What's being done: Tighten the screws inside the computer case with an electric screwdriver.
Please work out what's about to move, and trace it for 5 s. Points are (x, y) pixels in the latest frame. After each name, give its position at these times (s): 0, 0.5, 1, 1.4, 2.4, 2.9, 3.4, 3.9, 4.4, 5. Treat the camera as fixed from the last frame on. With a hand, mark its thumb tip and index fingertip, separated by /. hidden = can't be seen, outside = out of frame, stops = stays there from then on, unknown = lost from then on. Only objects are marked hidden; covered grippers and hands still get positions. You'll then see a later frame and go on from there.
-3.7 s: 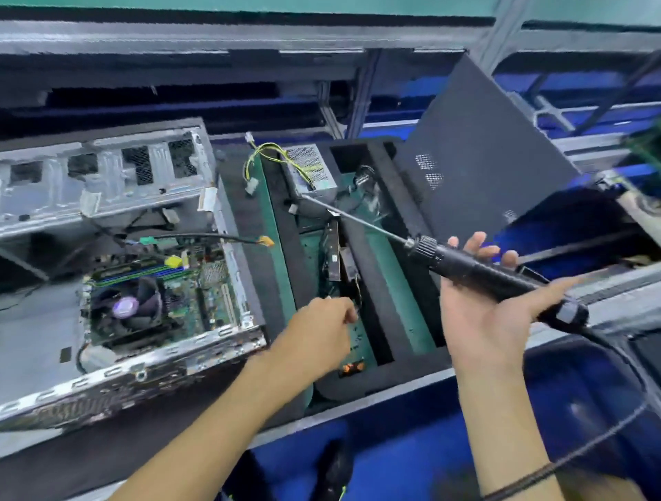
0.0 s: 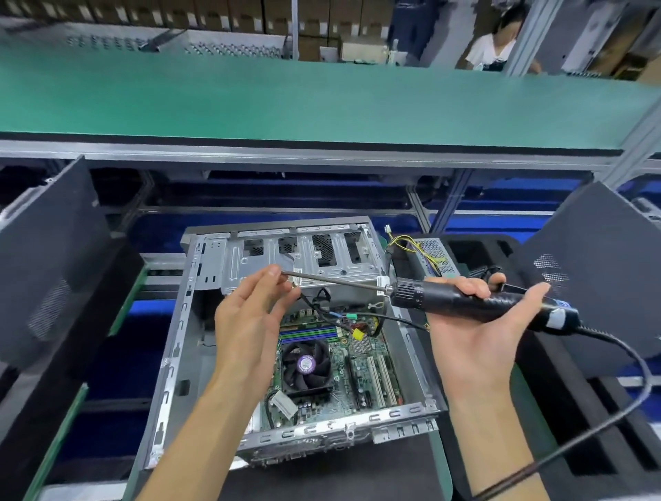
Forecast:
black electric screwdriver: (465, 302) (491, 313) (495, 303) (462, 315) (408, 313) (409, 315) (403, 318) (382, 321) (385, 332) (380, 323)
small screw: (282, 273) (305, 276) (300, 288) (324, 369) (324, 364) (328, 370) (328, 374) (325, 374) (326, 378) (328, 382)
left hand: (278, 273)/(285, 272) (300, 278)/(306, 275) (279, 286)/(293, 301) (294, 376)/(298, 374) (318, 408)/(323, 411) (315, 411)/(322, 408) (316, 410)/(322, 405) (315, 408)/(324, 404) (330, 388)/(336, 387) (334, 387)/(334, 384)
right hand: (478, 279)/(495, 280) (569, 288)/(523, 291) (570, 271)/(525, 274) (491, 262)/(478, 264) (398, 297)/(395, 304) (389, 302)/(390, 310) (379, 307)/(380, 314) (355, 318)/(354, 316) (349, 329)/(352, 325) (339, 334)/(348, 327)

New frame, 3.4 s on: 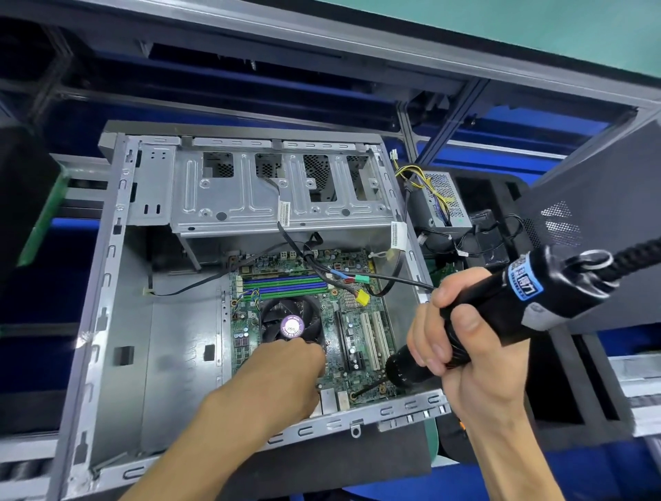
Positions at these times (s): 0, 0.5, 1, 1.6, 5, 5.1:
black electric screwdriver: (485, 320) (457, 328) (456, 343) (439, 321) hidden hidden
left hand: (303, 379)/(309, 369) (301, 375)/(310, 368) (322, 357)/(328, 353) (326, 355)/(325, 349) unknown
right hand: (451, 302)/(433, 301) (410, 320)/(400, 308) (394, 333)/(394, 321) (367, 328)/(385, 323) unknown

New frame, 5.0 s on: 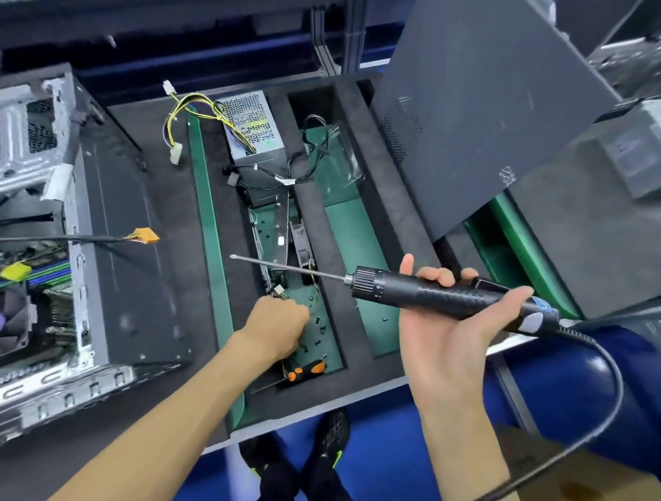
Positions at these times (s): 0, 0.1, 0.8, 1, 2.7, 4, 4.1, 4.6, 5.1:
black electric screwdriver: hidden hidden (441, 301) (446, 302) hidden hidden hidden hidden outside

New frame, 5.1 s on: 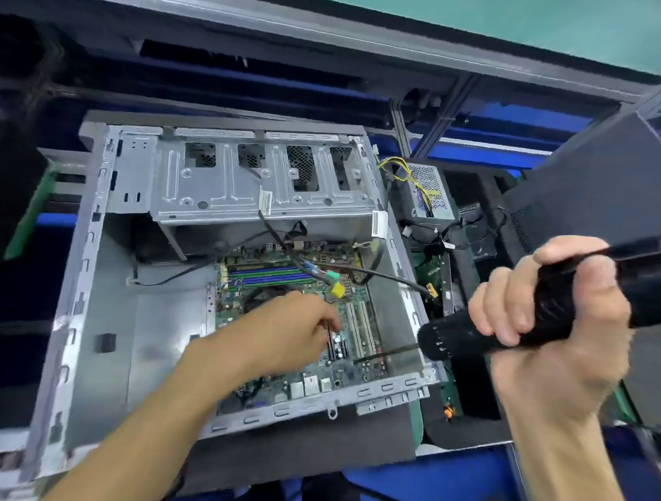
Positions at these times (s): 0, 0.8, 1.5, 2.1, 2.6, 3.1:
black electric screwdriver: (527, 310) (501, 308) (461, 296) (435, 289) (460, 296) (469, 308)
small screw: (355, 362) (365, 372) (349, 371) (346, 369) (356, 374) (355, 375)
left hand: (321, 323)/(346, 327) (305, 334)/(304, 344) (306, 332)/(307, 336) (306, 334)/(309, 333) (309, 335)/(306, 339) (307, 334)/(304, 340)
right hand: (584, 254)/(537, 261) (465, 271)/(456, 288) (417, 269)/(421, 285) (385, 269)/(387, 282) (403, 279)/(424, 292) (425, 264)/(421, 306)

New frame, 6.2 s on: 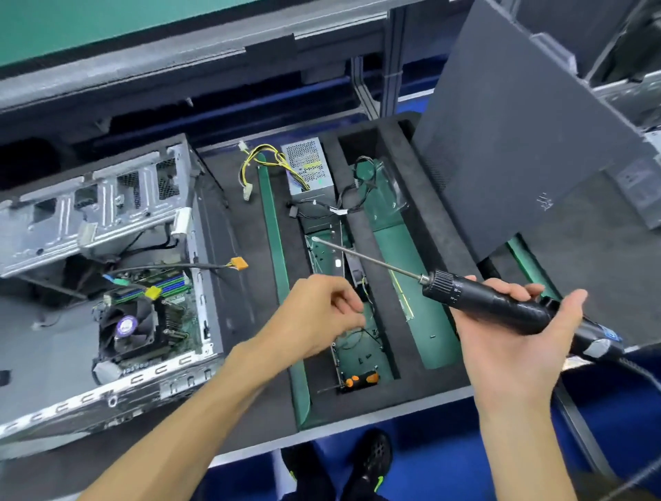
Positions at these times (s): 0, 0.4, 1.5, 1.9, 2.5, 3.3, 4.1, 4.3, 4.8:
black electric screwdriver: hidden hidden hidden hidden (46, 152) (82, 163) (30, 176) (45, 176) (50, 175)
black cables with coloured connectors: (139, 279) (139, 279) (139, 279) (139, 279) (123, 322) stops
small screw: hidden hidden outside outside outside (49, 269) (16, 269) (26, 270) (32, 273)
left hand: (360, 322)/(358, 320) (140, 244)/(165, 241) outside/(8, 254) outside/(51, 230) (99, 307)/(144, 314) stops

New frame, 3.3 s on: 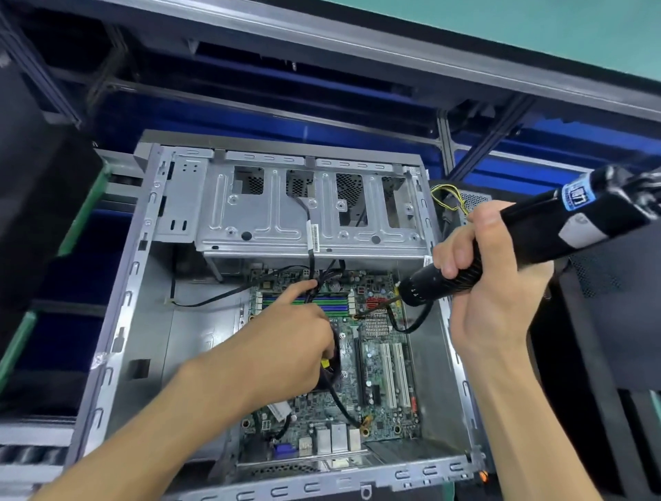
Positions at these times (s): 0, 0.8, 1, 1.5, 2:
black electric screwdriver: (511, 238) (443, 226) (460, 232) (467, 234) hidden
black cables with coloured connectors: (325, 362) (328, 365) (327, 365) (327, 364) (374, 396)
right hand: (475, 206)/(477, 221) (379, 218)/(398, 237) (395, 223)/(412, 233) (409, 209)/(403, 191) unknown

